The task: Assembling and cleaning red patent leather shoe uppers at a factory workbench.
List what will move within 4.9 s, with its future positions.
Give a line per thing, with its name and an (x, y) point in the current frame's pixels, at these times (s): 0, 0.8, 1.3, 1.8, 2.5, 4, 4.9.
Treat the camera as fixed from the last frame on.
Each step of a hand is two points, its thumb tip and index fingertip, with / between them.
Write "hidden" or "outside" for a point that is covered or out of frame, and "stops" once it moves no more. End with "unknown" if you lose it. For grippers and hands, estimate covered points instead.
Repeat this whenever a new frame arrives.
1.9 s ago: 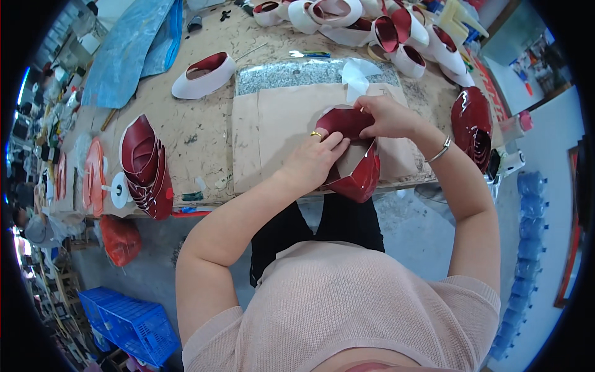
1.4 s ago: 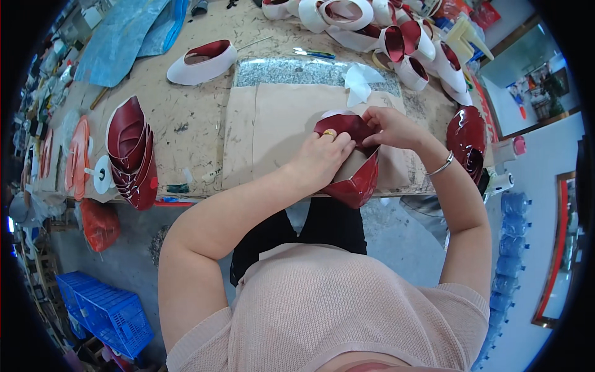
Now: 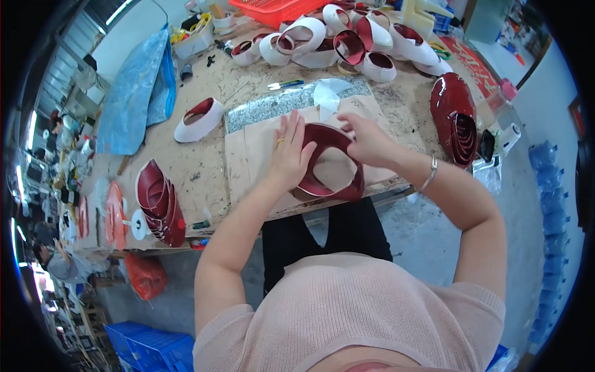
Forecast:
red patent leather shoe upper: (331, 163) (323, 134) (323, 129) (328, 132) (324, 139) (271, 155) (119, 153)
left hand: (318, 151)/(305, 120) (336, 199)/(328, 162) (353, 173)/(342, 139) (358, 177)/(346, 139) (350, 189)/(342, 152) (240, 157)/(247, 153) (150, 156)/(150, 161)
right hand: (346, 144)/(337, 117) (357, 160)/(357, 138) (366, 151)/(370, 137) (362, 123)/(368, 120) (357, 104)/(353, 106) (259, 190)/(270, 190) (298, 190)/(297, 184)

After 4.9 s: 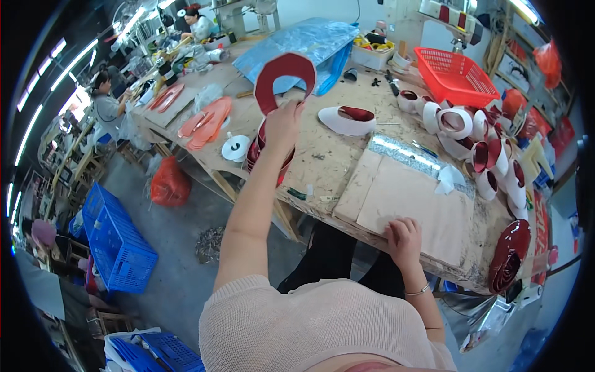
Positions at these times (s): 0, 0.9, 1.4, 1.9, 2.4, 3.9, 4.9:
red patent leather shoe upper: (284, 84) (275, 141) stops
white inside-out shoe upper with red interior: (348, 120) (388, 173) (398, 191) stops
backing sheet of white adhesive patches: (449, 179) (447, 183) (460, 174) (450, 209) (433, 246) (445, 163) (457, 189)
white adhesive reinforcement patch: hidden hidden hidden hidden hidden (458, 250) (409, 226)
left hand: (305, 111)/(298, 114) (406, 156)/(396, 146) (450, 175)/(461, 160) (446, 199)/(448, 193) (430, 235)/(427, 230) (419, 159)/(427, 153) (408, 226)/(415, 210)
right hand: (389, 228)/(392, 223) (446, 193)/(448, 190) (464, 169)/(463, 163) (459, 192)/(454, 186) (443, 225)/(439, 225) (471, 237)/(473, 229) (411, 234)/(415, 226)

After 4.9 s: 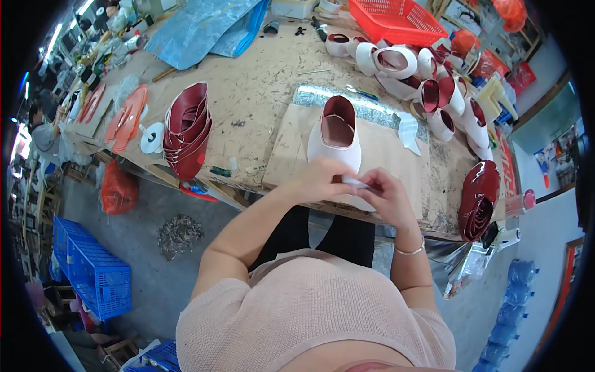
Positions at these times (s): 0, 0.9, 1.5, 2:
white inside-out shoe upper with red interior: (336, 144) (333, 139) (328, 139) (336, 164)
white adhesive reinforcement patch: (355, 182) (333, 165) (335, 161) (347, 189)
left hand: (354, 183)/(359, 163) (318, 168)/(317, 145) (336, 215)/(339, 172) (354, 174)/(358, 160)
right hand: (359, 190)/(362, 181) (343, 172)/(351, 162) (344, 186)/(343, 163) (345, 206)/(345, 186)

